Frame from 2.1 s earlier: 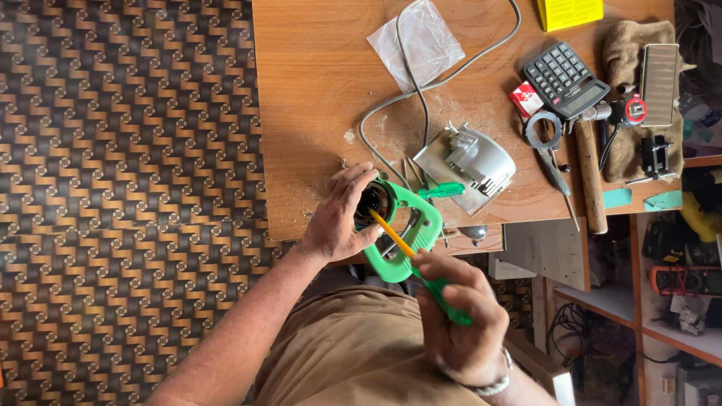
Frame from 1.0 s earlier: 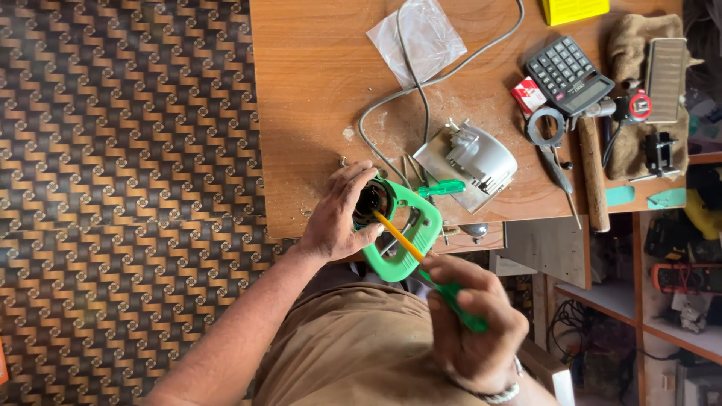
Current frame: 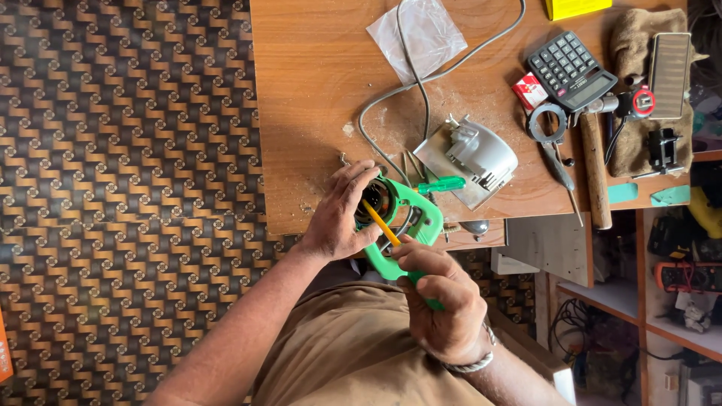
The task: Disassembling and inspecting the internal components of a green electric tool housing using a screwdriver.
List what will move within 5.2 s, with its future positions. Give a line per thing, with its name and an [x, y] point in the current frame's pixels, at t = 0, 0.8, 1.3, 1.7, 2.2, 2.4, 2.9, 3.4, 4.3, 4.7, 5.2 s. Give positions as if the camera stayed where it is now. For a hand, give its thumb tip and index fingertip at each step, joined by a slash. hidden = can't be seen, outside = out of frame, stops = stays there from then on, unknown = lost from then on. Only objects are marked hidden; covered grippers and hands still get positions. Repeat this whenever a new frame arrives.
long yellow screwdriver with green handle: [404, 250] [405, 257] [418, 262] [423, 262] [420, 263] [402, 267] [418, 275] [427, 270] [427, 264] [422, 261] [409, 261]
right hand: [403, 274]/[431, 277] [404, 288]/[430, 309] [417, 296]/[448, 304] [423, 299]/[455, 306] [421, 299]/[451, 310] [407, 319]/[426, 325] [417, 334]/[442, 340] [413, 313]/[462, 316] [420, 300]/[469, 303] [407, 298]/[454, 302] [394, 295]/[433, 305]

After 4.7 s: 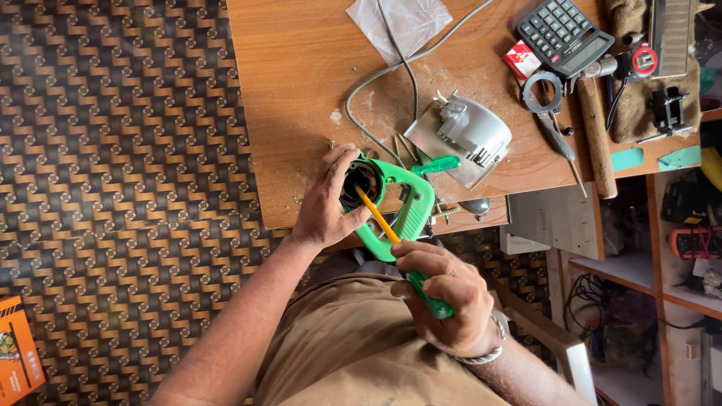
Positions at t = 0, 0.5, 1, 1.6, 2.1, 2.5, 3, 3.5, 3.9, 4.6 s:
long yellow screwdriver with green handle: [400, 245] [388, 246] [387, 242] [393, 239] [419, 225] [430, 203] [415, 224] [420, 227] [394, 223] [405, 229]
left hand: [370, 208]/[354, 152] [372, 208]/[354, 152] [371, 202]/[359, 151] [376, 202]/[364, 148] [380, 215]/[353, 148] [379, 228]/[359, 157] [379, 224]/[357, 157] [380, 226]/[362, 163] [380, 222]/[356, 154] [379, 208]/[347, 147]
right hand: [389, 284]/[432, 284] [377, 282]/[412, 289] [387, 280]/[408, 289] [391, 273]/[411, 280] [419, 257]/[458, 244] [435, 229]/[481, 211] [415, 251]/[457, 244] [415, 267]/[453, 261] [387, 259]/[411, 250] [402, 268]/[431, 265]

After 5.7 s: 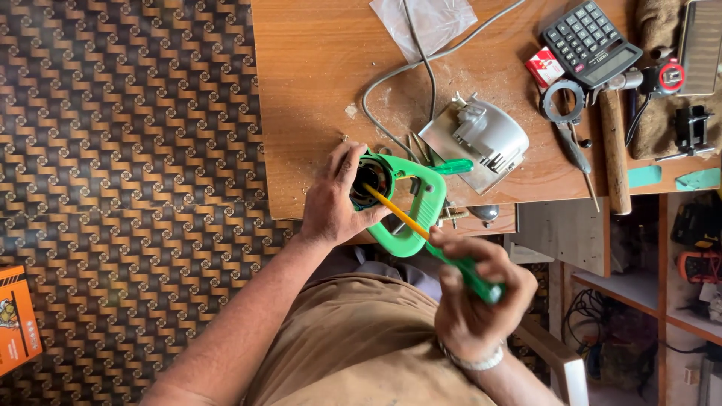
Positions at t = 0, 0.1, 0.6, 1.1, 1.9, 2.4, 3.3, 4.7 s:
long yellow screwdriver with green handle: [431, 240] [425, 239] [431, 247] [429, 246] [426, 246] [425, 246] [433, 246] [398, 233]
right hand: [438, 280]/[476, 272] [437, 271]/[475, 268] [437, 293]/[478, 288] [436, 294]/[479, 289] [433, 292]/[475, 288] [430, 291]/[471, 287] [447, 289]/[491, 282] [397, 270]/[431, 266]

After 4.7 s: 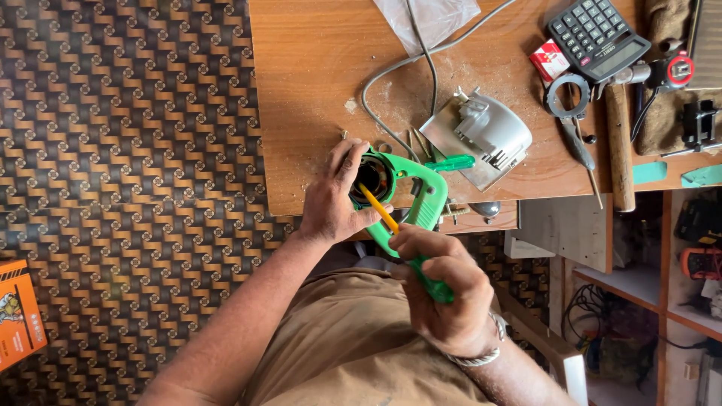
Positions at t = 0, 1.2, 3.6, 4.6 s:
green power tool housing: [398, 197] [398, 198] [456, 210] outside
long yellow screwdriver with green handle: [399, 232] [402, 245] [478, 132] [472, 139]
left hand: [390, 209]/[363, 142] [391, 208]/[364, 142] [414, 211]/[418, 151] unknown
right hand: [398, 269]/[433, 266] [400, 286]/[432, 299] [521, 192]/[543, 187] outside/[699, 246]

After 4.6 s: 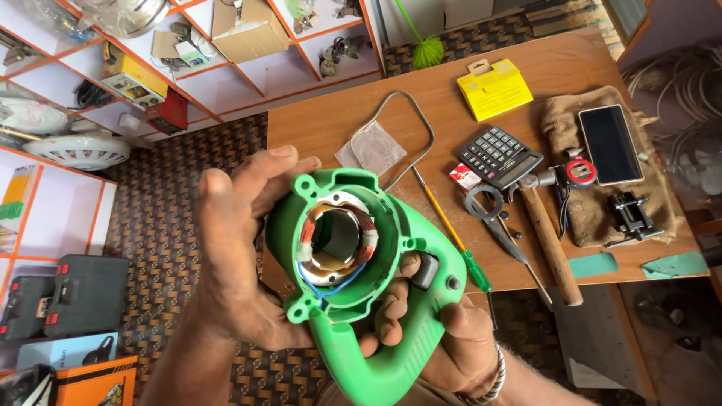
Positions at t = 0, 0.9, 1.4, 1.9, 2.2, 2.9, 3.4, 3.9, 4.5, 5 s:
green power tool housing: [363, 276] [357, 263] [352, 269] [346, 269] [350, 264] [339, 279] [349, 257] [276, 278] [304, 243] [323, 241]
left hand: [356, 333]/[221, 175] [270, 263]/[299, 174] [255, 296]/[290, 241] [240, 268]/[295, 212] [234, 235]/[309, 175] [227, 229]/[309, 180] [254, 220]/[304, 204] [246, 277]/[269, 268] [278, 245]/[295, 236] [323, 305]/[326, 309]
right hand: [456, 309]/[408, 268] [459, 299]/[401, 261] [459, 297]/[399, 261] [453, 309]/[391, 266] [453, 303]/[392, 267] [435, 337]/[390, 295] [413, 298]/[381, 260] [286, 349]/[276, 316] [294, 305]/[284, 277] [307, 307]/[314, 287]

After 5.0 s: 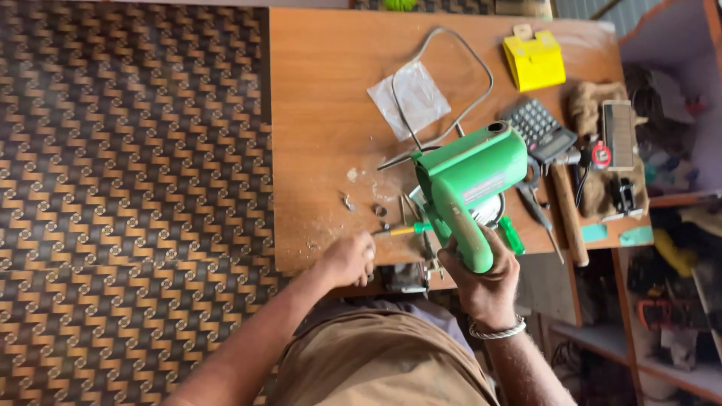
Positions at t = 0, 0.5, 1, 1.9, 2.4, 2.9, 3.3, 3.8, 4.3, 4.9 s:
green power tool housing: [466, 186] [465, 213] [498, 236] [676, 293] [709, 244] [675, 223] [557, 236] [663, 241] [649, 240] [594, 224]
left hand: [369, 250]/[371, 254] [371, 289]/[368, 289] [363, 287]/[370, 294] [636, 254]/[656, 203] [629, 176]/[675, 172] [578, 150]/[629, 154] [419, 215]/[468, 210] [572, 151]/[639, 151] [549, 153]/[619, 150] [493, 158]/[559, 153]
right hand: [440, 254]/[452, 234] [444, 284]/[454, 262] [499, 300]/[505, 267] outside/[705, 307] outside outside outside/[716, 268] outside/[690, 274] outside/[678, 268] [680, 259]/[615, 229]

